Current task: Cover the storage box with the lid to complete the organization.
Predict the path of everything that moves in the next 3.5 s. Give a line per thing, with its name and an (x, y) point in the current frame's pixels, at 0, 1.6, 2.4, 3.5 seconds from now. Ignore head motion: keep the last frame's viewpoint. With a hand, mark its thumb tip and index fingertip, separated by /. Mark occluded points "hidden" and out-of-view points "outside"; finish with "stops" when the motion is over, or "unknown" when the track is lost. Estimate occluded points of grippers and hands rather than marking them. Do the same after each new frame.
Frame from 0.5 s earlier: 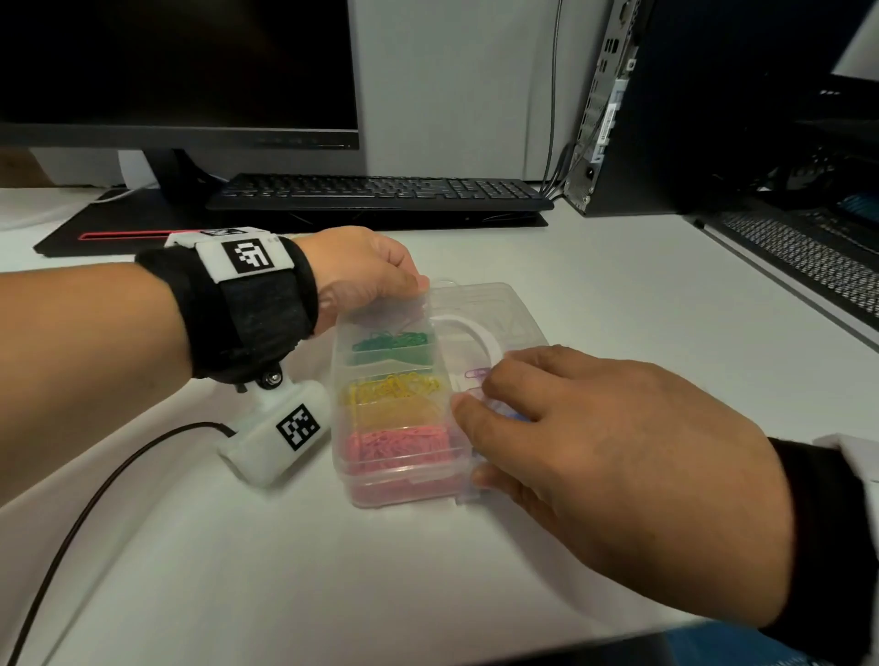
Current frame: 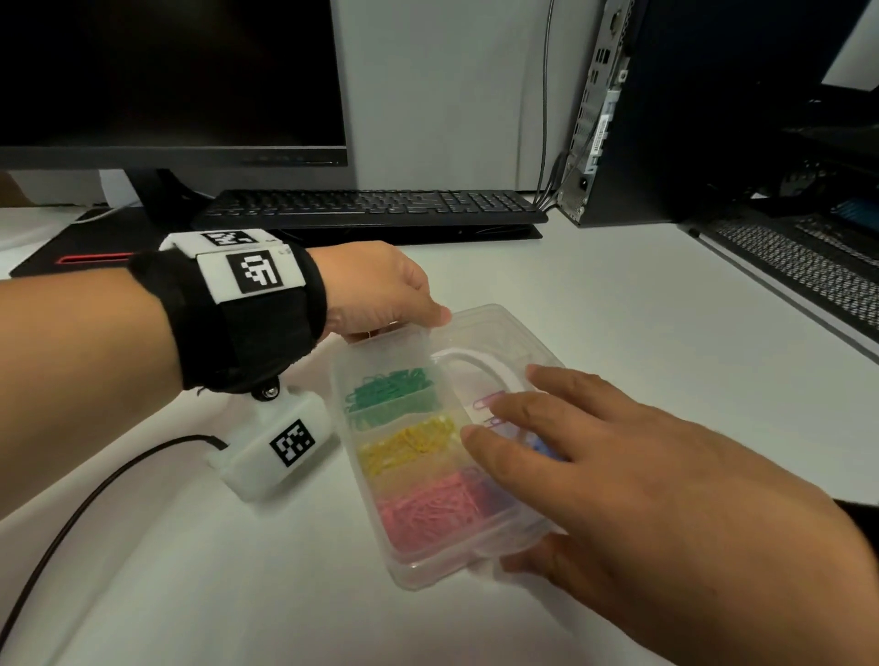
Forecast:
clear plastic storage box with colored paper clips: (450, 433) (460, 453) (454, 455) (439, 403)
left hand: (453, 319)/(424, 333) (431, 352)/(406, 356) (443, 327)/(421, 344) (370, 386)/(396, 334)
right hand: (500, 551)/(488, 451) (531, 546)/(476, 439) (578, 519)/(538, 511) (574, 450)/(525, 402)

